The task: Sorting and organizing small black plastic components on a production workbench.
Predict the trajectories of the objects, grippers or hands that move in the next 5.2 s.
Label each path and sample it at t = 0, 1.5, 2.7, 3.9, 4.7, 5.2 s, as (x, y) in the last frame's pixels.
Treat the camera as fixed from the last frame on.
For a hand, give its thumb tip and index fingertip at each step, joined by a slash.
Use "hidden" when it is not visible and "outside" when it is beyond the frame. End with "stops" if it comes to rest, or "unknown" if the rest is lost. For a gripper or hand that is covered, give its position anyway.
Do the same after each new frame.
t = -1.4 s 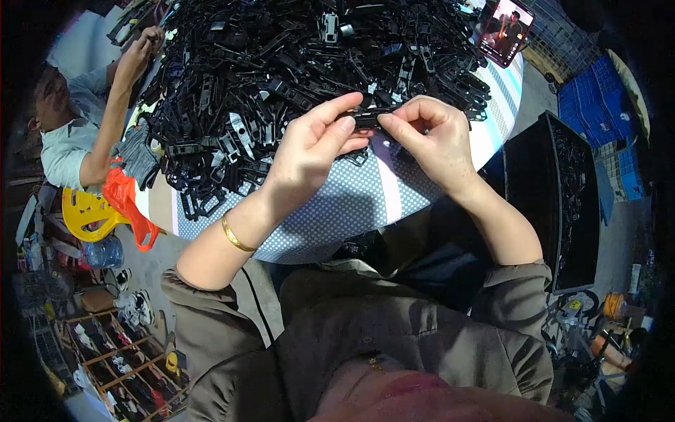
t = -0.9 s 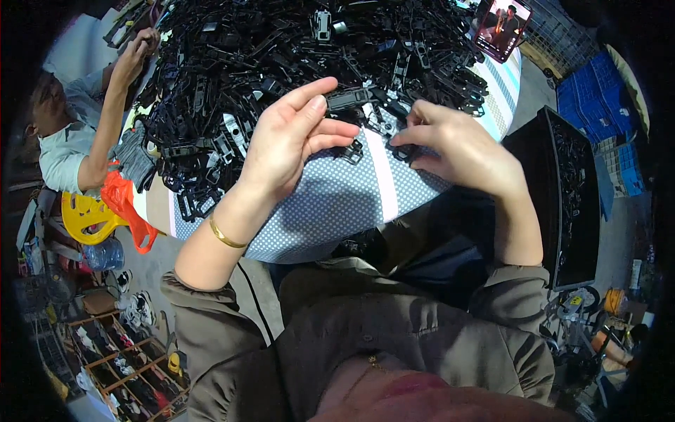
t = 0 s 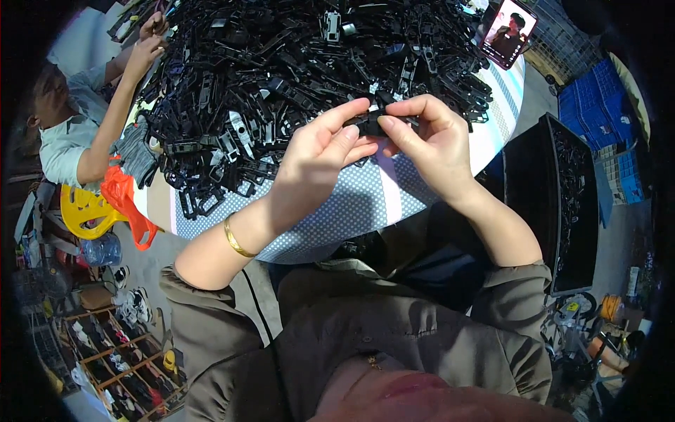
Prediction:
long black plastic latch body: (362, 123) (393, 167) hidden hidden hidden hidden
long black plastic latch body: hidden hidden (320, 99) (360, 119) (313, 88) (346, 105)
black plastic latch cover: hidden hidden hidden hidden (378, 121) (402, 102)
left hand: (356, 126)/(363, 107) (385, 173)/(394, 135) (305, 111)/(295, 95) (353, 138)/(342, 111) (302, 84)/(302, 78) (335, 103)/(343, 89)
right hand: (381, 124)/(383, 113) (422, 195)/(395, 143) (395, 130)/(394, 121) (395, 123)/(403, 126) (385, 120)/(386, 114) (411, 113)/(406, 99)

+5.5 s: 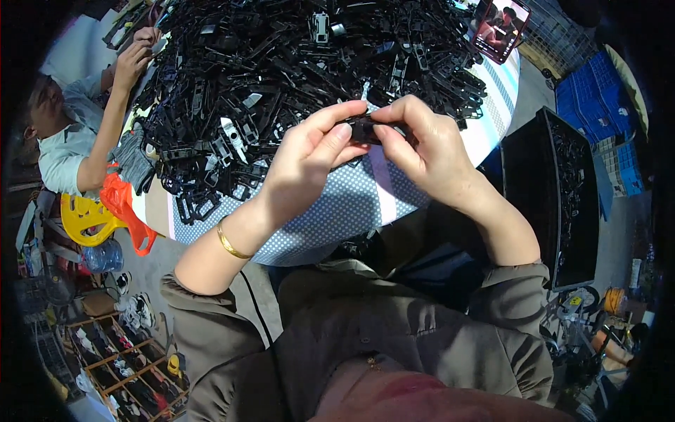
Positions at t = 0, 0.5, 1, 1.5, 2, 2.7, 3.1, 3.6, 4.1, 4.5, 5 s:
long black plastic latch body: (356, 129) (353, 121) (349, 119) (370, 148) hidden hidden hidden hidden hidden hidden hidden
long black plastic latch body: hidden hidden hidden hidden hidden (314, 94) (316, 84) (356, 108) (350, 108) (348, 116) (308, 73)
small black clip insert: hidden hidden hidden hidden hidden (350, 150) (370, 112) (376, 103) hidden hidden hidden
left hand: (344, 124)/(360, 106) (348, 132)/(353, 98) (343, 125)/(342, 93) (365, 154)/(372, 113) (372, 169)/(380, 145) (292, 79)/(304, 74) (310, 89)/(318, 75) (336, 113)/(347, 94) (330, 109)/(336, 90) (341, 119)/(341, 95) (277, 79)/(288, 64)
right hand: (382, 129)/(378, 116) (371, 133)/(372, 116) (380, 124)/(389, 98) (408, 113)/(392, 119) (400, 114)/(407, 98) (359, 167)/(361, 148) (387, 113)/(384, 117) (383, 99)/(383, 100) (380, 105)/(387, 104) (368, 119)/(389, 119) (346, 125)/(356, 109)

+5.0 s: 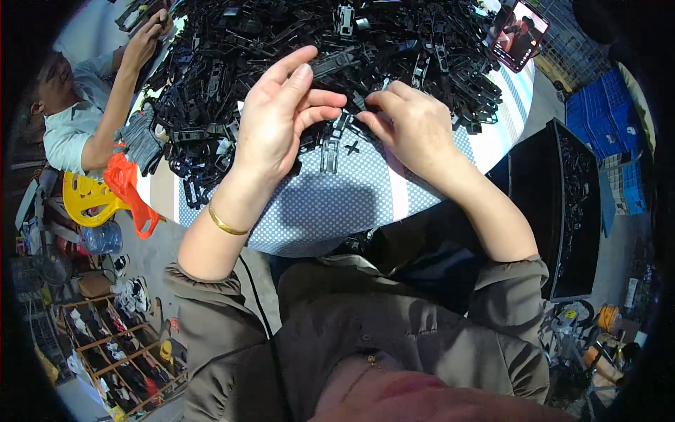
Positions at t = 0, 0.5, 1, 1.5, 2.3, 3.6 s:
long black plastic latch body: (331, 63) (342, 72) (367, 102) (370, 103) (392, 140) hidden
black plastic latch cover: (369, 110) (400, 98) (395, 103) (394, 109) hidden hidden
left hand: (300, 66)/(311, 53) (313, 73)/(320, 61) (352, 102)/(359, 85) (356, 105)/(361, 86) (391, 137)/(399, 110) (315, 72)/(319, 58)
right hand: (364, 118)/(375, 103) (419, 95)/(409, 73) (396, 113)/(389, 81) (388, 123)/(391, 92) (419, 111)/(400, 108) (383, 122)/(376, 92)

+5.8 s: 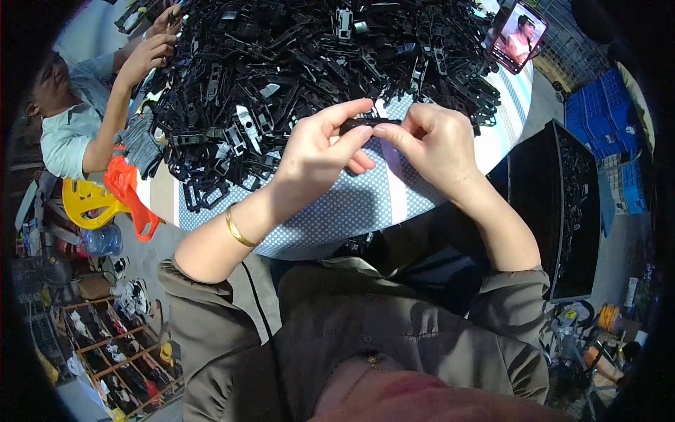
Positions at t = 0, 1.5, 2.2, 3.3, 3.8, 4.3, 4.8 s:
long black plastic latch body: (367, 124) (373, 122) (363, 114) (402, 205) hidden hidden hidden
long black plastic latch body: hidden hidden hidden hidden (245, 106) (344, 100) (358, 111)
small black clip insert: hidden hidden hidden hidden (367, 121) (407, 107) (370, 110)
left hand: (361, 129)/(362, 106) (357, 118)/(368, 108) (352, 119)/(357, 97) (288, 101)/(266, 60) (258, 104)/(245, 61) (342, 100)/(344, 84) (344, 104)/(359, 96)
right hand: (381, 126)/(409, 133) (401, 13)/outside (375, 120)/(378, 107) (414, 209)/(405, 190) (357, 137)/(373, 122) (408, 123)/(389, 89) (380, 125)/(375, 107)

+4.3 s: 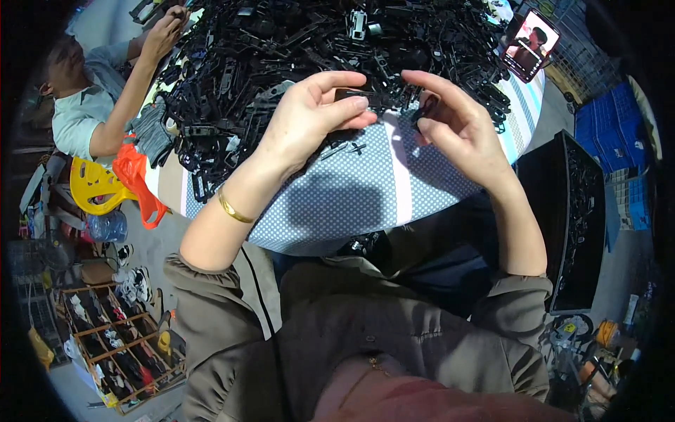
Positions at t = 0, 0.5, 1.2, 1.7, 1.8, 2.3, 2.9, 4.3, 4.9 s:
long black plastic latch body: (361, 98) (374, 110) (405, 154) (403, 161) (404, 161) (378, 114) (381, 115) hidden hidden
small black clip insert: (424, 110) (386, 109) hidden hidden hidden hidden hidden hidden hidden
glossy slotted latch cover: (356, 24) (356, 24) (356, 24) (387, 7) (391, 5) (398, 111) (399, 115) hidden hidden
long black plastic latch body: hidden hidden hidden hidden hidden hidden hidden (287, 86) (294, 66)
left hand: (359, 98)/(362, 82) (361, 102)/(376, 95) (394, 141)/(403, 131) (395, 151)/(402, 139) (395, 151)/(402, 140) (363, 110)/(376, 98) (366, 115)/(373, 96) (288, 93)/(276, 84) (299, 75)/(292, 43)
right hand: (424, 125)/(407, 90) (396, 126)/(392, 107) (427, 23)/(424, 10) (388, 5)/(398, 3) (392, 5)/(403, 7) (407, 109)/(403, 96) (407, 120)/(403, 107) (398, 183)/(402, 166) (373, 135)/(369, 116)

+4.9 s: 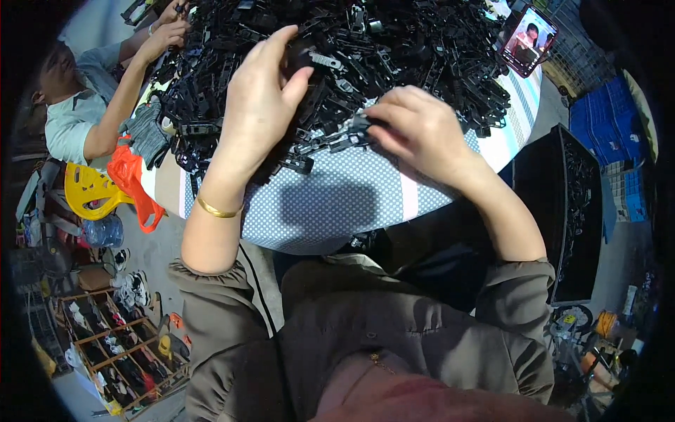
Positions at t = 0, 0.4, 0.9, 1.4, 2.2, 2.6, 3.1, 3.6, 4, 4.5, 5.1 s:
long black plastic latch body: (295, 61) (353, 101) (370, 105) (374, 106) (381, 106) (401, 168) (397, 150) (385, 122) (380, 113) (379, 110) (383, 118)
small black clip insert: (362, 123) (382, 112) hidden hidden hidden hidden hidden hidden hidden hidden hidden
black plastic latch cover: hidden hidden hidden hidden hidden (343, 64) (385, 64) (419, 99) (404, 114) (403, 113) (405, 120)
left hand: (301, 71)/(294, 38) (363, 91)/(358, 92) (358, 88)/(375, 89) (363, 98)/(382, 87) (351, 85)/(378, 85) (404, 163)/(411, 148) (394, 143)/(402, 132) (368, 112)/(383, 106) (360, 106)/(378, 96) (360, 105)/(377, 93) (380, 119)/(381, 94)
right hand: (376, 130)/(372, 112) (395, 127)/(395, 105) (400, 123)/(392, 101) (390, 130)/(375, 112) (406, 115)/(397, 96) (341, 69)/(345, 51) (388, 65)/(376, 50) (426, 107)/(415, 78) (407, 130)/(400, 98) (408, 130)/(403, 95) (401, 134)/(399, 106)

